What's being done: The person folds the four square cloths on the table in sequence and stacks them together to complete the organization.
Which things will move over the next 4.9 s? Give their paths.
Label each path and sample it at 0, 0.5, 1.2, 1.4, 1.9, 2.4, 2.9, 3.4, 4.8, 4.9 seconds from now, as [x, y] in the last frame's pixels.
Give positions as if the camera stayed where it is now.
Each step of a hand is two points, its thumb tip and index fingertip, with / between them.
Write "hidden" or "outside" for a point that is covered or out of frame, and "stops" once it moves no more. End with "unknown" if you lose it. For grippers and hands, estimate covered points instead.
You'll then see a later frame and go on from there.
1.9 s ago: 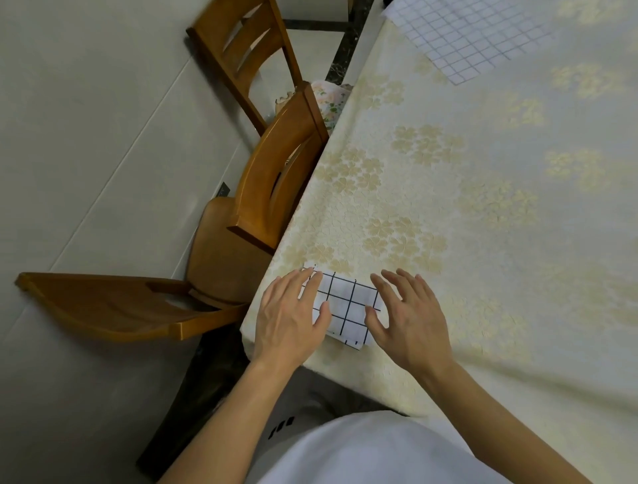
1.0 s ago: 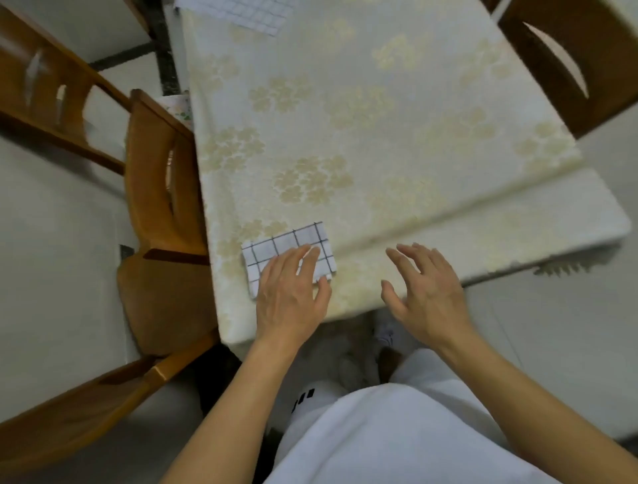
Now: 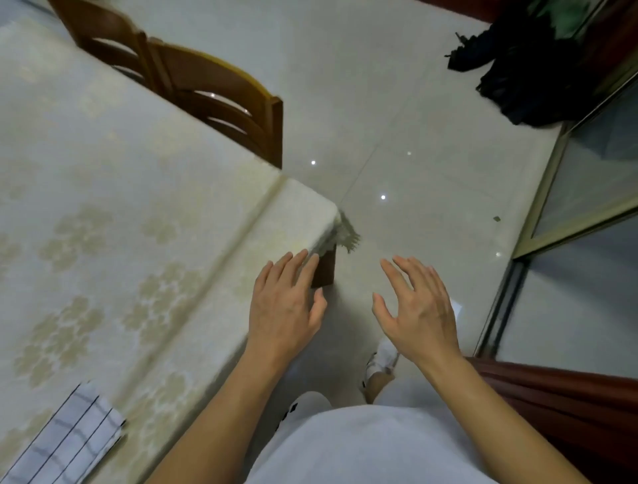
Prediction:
left hand: [317, 291]/[309, 260] [409, 168]/[393, 151] [371, 69]/[362, 63] [360, 43]/[351, 41] [330, 7]/[319, 7] outside outside outside outside outside
right hand: [380, 297]/[387, 266] [465, 175]/[466, 157] [421, 60]/[420, 56] [402, 35]/[401, 32] outside outside outside outside outside outside

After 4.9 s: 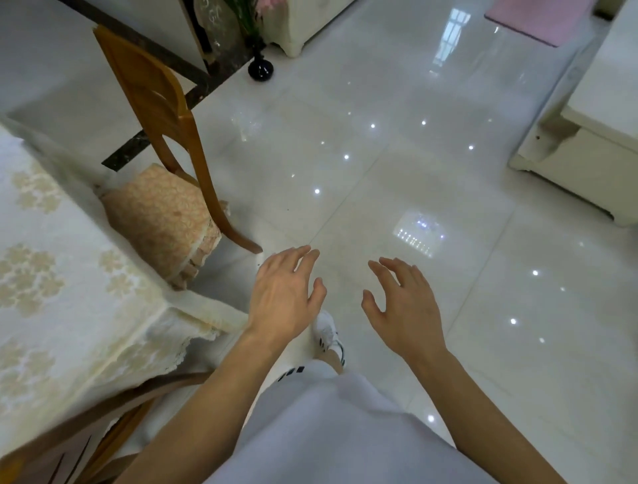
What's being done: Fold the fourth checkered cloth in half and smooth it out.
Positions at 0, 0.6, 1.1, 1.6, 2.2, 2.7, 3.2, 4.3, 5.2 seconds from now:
left hand: [315, 280]/[309, 256] [295, 149]/[287, 140] [290, 51]/[278, 51] [261, 28]/[246, 24] outside outside/[75, 9] outside/[8, 11] outside outside
right hand: [370, 292]/[377, 266] [338, 143]/[339, 129] [324, 42]/[320, 32] [289, 23]/[282, 14] outside outside outside outside outside

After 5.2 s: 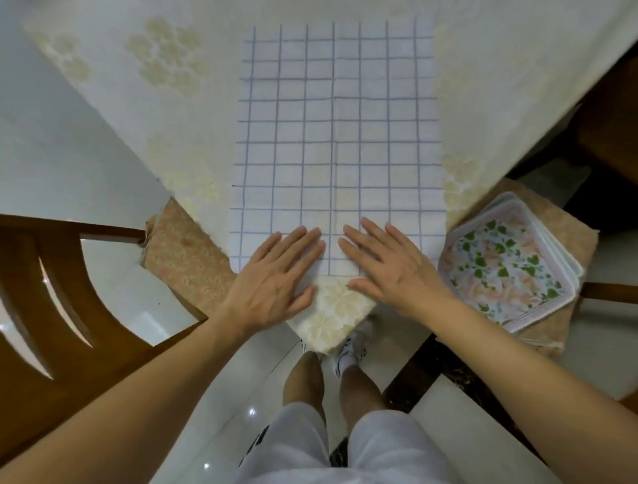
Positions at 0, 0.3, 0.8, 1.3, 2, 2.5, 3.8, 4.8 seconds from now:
white checkered cloth: [336, 145] [336, 145] [336, 145] [336, 145] [316, 170] [316, 149] [299, 103] [290, 74]
left hand: [314, 284]/[317, 241] [313, 284]/[315, 254] [302, 293]/[311, 268] [301, 285]/[310, 263] [252, 295]/[275, 263] [258, 259]/[261, 230] [230, 51]/[233, 36] [262, 88]/[251, 59]
right hand: [351, 279]/[345, 238] [349, 283]/[344, 249] [349, 282]/[346, 268] [346, 291]/[343, 252] [425, 282]/[386, 247] [415, 225]/[396, 195] [356, 40]/[357, 30] [335, 59]/[353, 24]

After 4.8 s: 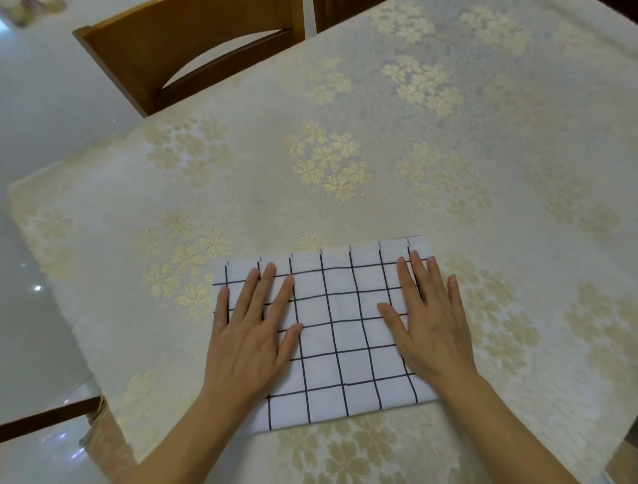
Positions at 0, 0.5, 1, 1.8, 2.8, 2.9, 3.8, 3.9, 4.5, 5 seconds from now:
white checkered cloth: [334, 334] [334, 334] [334, 334] [334, 334] [334, 334] [334, 334] [334, 334] [334, 334] [334, 334] [342, 317]
left hand: [294, 325]/[283, 281] [295, 311]/[283, 267] [325, 367]/[309, 315] [304, 288]/[283, 244] [293, 372]/[272, 314] [290, 370]/[269, 312] [375, 341]/[391, 306] [403, 328]/[429, 307] [424, 295]/[446, 288] [429, 286]/[436, 286]
right hand: [386, 304]/[406, 261] [382, 288]/[403, 244] [330, 356]/[347, 300] [354, 278]/[377, 231] [391, 351]/[423, 299] [394, 348]/[429, 298] [440, 354]/[466, 313] [451, 361]/[470, 330] [453, 332]/[463, 315] [439, 322]/[449, 322]

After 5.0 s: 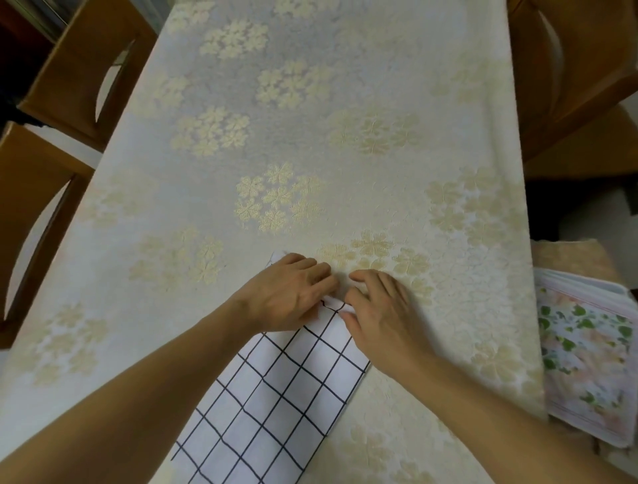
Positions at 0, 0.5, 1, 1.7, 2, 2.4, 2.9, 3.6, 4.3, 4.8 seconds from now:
white checkered cloth: [277, 377] [282, 366] [282, 362] [349, 300] [338, 309] [329, 309] [336, 310] [346, 330] stops
left hand: [315, 299]/[321, 292] [315, 278]/[322, 269] [313, 273]/[326, 260] [349, 206]/[357, 185] [321, 226]/[343, 200] [285, 306]/[320, 278] [284, 353]/[314, 321] [338, 302]/[340, 261] [340, 321]/[330, 273] [318, 316]/[300, 269]
right hand: [347, 316]/[354, 309] [353, 295]/[355, 295] [346, 298]/[343, 291] [429, 221]/[408, 190] [402, 260]/[388, 225] [380, 349]/[362, 308] [377, 398]/[356, 352] [345, 321]/[374, 270] [360, 349]/[386, 286] [371, 353]/[397, 289]

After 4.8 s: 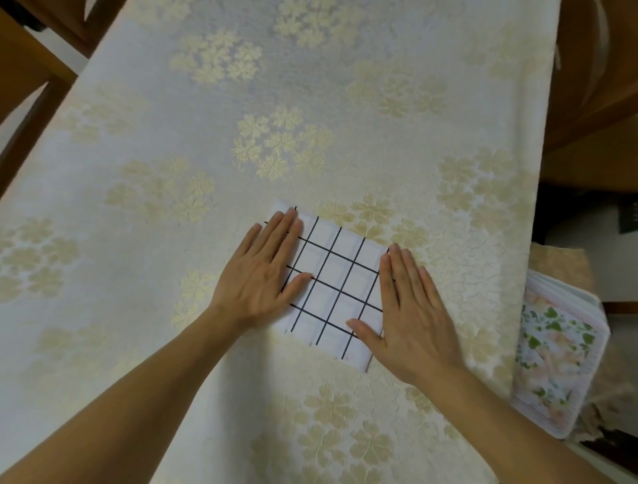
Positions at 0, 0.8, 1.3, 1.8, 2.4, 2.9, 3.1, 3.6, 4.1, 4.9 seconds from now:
white checkered cloth: [327, 286] [327, 286] [327, 286] [327, 286] [355, 338] [346, 332] [344, 335] [353, 346] [372, 365] [368, 369]
left hand: [306, 271]/[295, 221] [290, 297]/[262, 261] [288, 334]/[260, 310] [284, 317]/[267, 312] [282, 306]/[272, 304] [291, 306]/[276, 296] [287, 312]/[278, 303] [307, 354]/[292, 308] [352, 415]/[336, 362] [383, 408]/[347, 374]
right hand: [354, 316]/[391, 258] [374, 362]/[412, 303] [338, 308]/[318, 261] [309, 285]/[293, 274] [300, 283]/[298, 271] [300, 288]/[282, 269] [288, 289]/[263, 281] [351, 297]/[318, 294] [419, 339]/[369, 333] [406, 373]/[379, 338]

